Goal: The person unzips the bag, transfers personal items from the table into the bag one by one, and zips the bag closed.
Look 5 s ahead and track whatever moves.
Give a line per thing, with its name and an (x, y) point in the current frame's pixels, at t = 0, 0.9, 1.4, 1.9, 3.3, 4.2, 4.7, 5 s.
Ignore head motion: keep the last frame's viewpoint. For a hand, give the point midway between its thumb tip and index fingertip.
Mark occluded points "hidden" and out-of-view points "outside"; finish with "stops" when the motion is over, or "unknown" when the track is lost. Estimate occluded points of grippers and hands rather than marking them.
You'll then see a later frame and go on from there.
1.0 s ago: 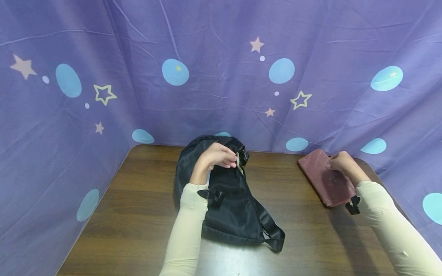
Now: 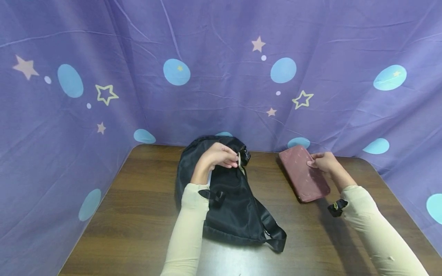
pink long wallet: hidden (287, 164) (281, 159) (276, 159) (271, 161) (263, 168) (263, 173) (263, 176)

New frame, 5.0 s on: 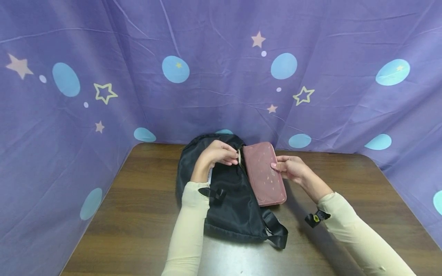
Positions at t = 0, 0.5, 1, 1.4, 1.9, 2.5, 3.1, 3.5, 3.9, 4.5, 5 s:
pink long wallet: (264, 174) (262, 180) (259, 184) (259, 182) (256, 180) (256, 179) (256, 180) (255, 180) (255, 180) (255, 177) (255, 175)
right hand: (264, 164) (259, 168) (255, 170) (256, 169) (252, 168) (252, 170) (252, 171) (252, 171) (252, 170) (252, 167) (249, 165)

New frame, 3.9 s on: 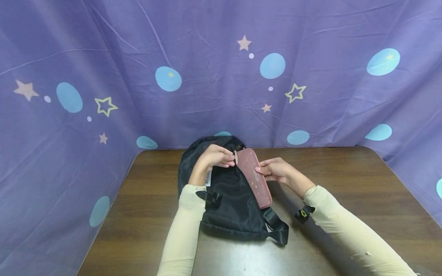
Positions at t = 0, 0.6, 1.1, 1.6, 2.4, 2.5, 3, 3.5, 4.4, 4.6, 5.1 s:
pink long wallet: (253, 179) (253, 176) (253, 174) (249, 177) (248, 177) (248, 177) (247, 175) (242, 168) (242, 169) (241, 169) hidden
right hand: (249, 170) (249, 166) (246, 165) (241, 168) (242, 168) (241, 168) (238, 166) (235, 167) (237, 167) (236, 166) (232, 168)

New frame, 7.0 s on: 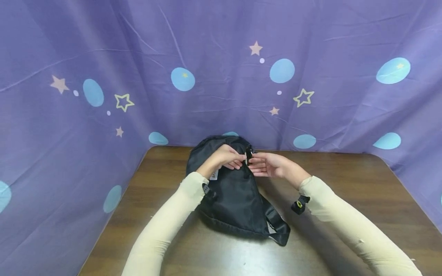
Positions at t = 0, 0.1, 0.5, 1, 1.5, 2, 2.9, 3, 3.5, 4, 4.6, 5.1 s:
left hand: (240, 159) (239, 157) (231, 144) (232, 135) (229, 132) (232, 138) (227, 138) (227, 138) (223, 133) (221, 132) (212, 129) (211, 143)
right hand: (246, 158) (250, 156) (254, 170) (254, 198) (256, 213) (255, 210) (255, 212) (255, 212) (253, 212) (251, 208) (258, 204) (272, 187)

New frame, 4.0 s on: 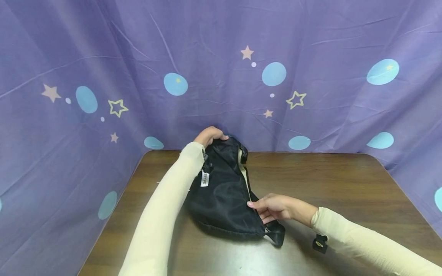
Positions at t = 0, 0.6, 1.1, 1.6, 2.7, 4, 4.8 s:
black crescent shoulder bag: (220, 192) (221, 191) (231, 190) (242, 188) (261, 155) (262, 161) (259, 160)
left hand: (216, 135) (207, 132) (206, 146) (206, 145) (205, 127) (218, 132) (204, 123)
right hand: (246, 210) (253, 206) (267, 189) (278, 177) (301, 136) (299, 142) (298, 141)

